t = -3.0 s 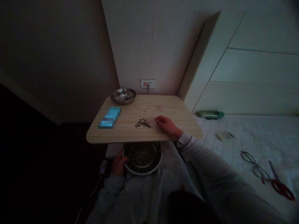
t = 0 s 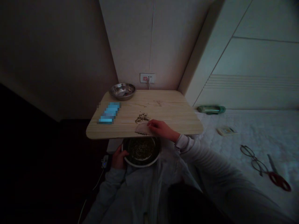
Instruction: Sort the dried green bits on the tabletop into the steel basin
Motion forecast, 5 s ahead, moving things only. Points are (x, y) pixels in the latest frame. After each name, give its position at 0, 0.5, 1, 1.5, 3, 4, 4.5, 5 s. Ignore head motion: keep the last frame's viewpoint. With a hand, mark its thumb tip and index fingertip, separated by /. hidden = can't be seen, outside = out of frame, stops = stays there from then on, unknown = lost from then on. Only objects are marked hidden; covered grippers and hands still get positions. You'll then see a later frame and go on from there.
clear plastic semicircular scraper: (143, 129) (142, 129) (144, 119) (134, 127) (134, 133) (145, 105) (158, 97) (157, 99)
right hand: (150, 127)/(147, 127) (150, 128)/(147, 127) (148, 120)/(146, 119) (142, 125)/(139, 124) (141, 137)/(137, 134) (151, 105)/(150, 104) (162, 96)/(160, 95) (160, 98)/(159, 98)

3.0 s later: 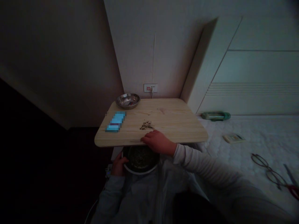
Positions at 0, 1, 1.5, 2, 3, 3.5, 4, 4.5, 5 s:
clear plastic semicircular scraper: (139, 141) (150, 114) (161, 105) (161, 107) (149, 111) (144, 118) (147, 125) (143, 123) (150, 121)
right hand: (147, 144)/(143, 142) (155, 113)/(154, 112) (165, 104)/(164, 103) (163, 106)/(162, 106) (153, 111)/(152, 110) (149, 118)/(148, 117) (154, 126)/(151, 125) (149, 121)/(147, 120) (157, 120)/(155, 119)

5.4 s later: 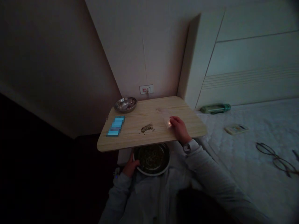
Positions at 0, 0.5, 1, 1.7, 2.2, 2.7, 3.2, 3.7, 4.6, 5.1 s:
clear plastic semicircular scraper: (167, 121) (164, 123) (161, 127) (158, 131) (157, 129) (156, 130) (155, 132) (149, 139) (149, 133) (147, 137)
large steel basin of dried greens: (151, 158) (148, 155) stops
left hand: (138, 163)/(139, 150) (137, 162)/(138, 154) (136, 161)/(136, 156) (137, 160)/(136, 152) unknown
right hand: (171, 120)/(170, 118) (169, 122)/(167, 120) (167, 126)/(164, 125) (164, 129)/(162, 128) (164, 128)/(161, 127) (162, 129)/(160, 128) (161, 130)/(158, 129) (156, 137)/(153, 135) (155, 129)/(151, 128) (153, 134)/(149, 133)

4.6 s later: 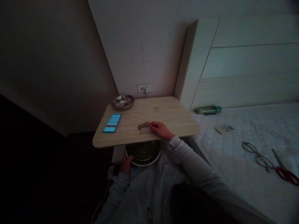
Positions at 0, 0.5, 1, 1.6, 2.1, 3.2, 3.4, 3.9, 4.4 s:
clear plastic semicircular scraper: (145, 131) (144, 135) (138, 128) (137, 133) (138, 137) (145, 126) (142, 128) (137, 131) (136, 136)
left hand: (132, 156)/(131, 147) (132, 156)/(131, 148) (132, 156)/(132, 148) (132, 156)/(131, 149) (131, 156)/(131, 148) (132, 156)/(132, 151) (132, 156)/(133, 153) (132, 157)/(131, 149) (132, 157)/(132, 150)
right hand: (151, 127)/(148, 126) (149, 131)/(146, 131) (144, 125)/(142, 124) (143, 129)/(139, 128) (144, 132)/(140, 133) (149, 124)/(147, 124) (149, 126)/(146, 126) (142, 128)/(139, 126) (140, 132)/(137, 131)

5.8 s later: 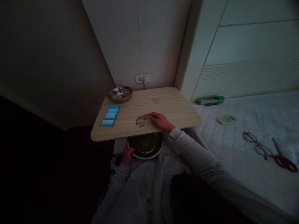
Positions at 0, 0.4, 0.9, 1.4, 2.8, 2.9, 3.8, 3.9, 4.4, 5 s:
clear plastic semicircular scraper: (144, 119) (144, 122) (144, 125) (145, 125) (144, 127) (144, 128) (146, 110) (146, 113) (145, 117) (145, 120)
right hand: (151, 118)/(147, 117) (151, 119)/(147, 118) (150, 121)/(147, 120) (151, 121)/(147, 121) (150, 123)/(146, 123) (149, 124)/(146, 123) (152, 110)/(149, 109) (152, 112)/(149, 111) (150, 119)/(147, 117) (151, 122)/(148, 120)

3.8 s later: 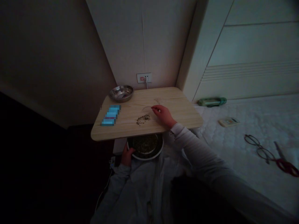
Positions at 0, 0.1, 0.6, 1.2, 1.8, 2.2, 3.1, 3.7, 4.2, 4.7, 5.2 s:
clear plastic semicircular scraper: (147, 110) (147, 113) (146, 117) (146, 120) (147, 122) (157, 120) (153, 122) (150, 122) (149, 122) (147, 125) (146, 124)
right hand: (153, 110)/(151, 109) (153, 112)/(150, 111) (151, 119)/(148, 118) (152, 122)/(149, 120) (153, 124)/(150, 122) (164, 120)/(161, 118) (160, 122)/(158, 121) (158, 121)/(155, 121) (156, 120)/(153, 120) (154, 122)/(151, 121) (153, 121)/(151, 121)

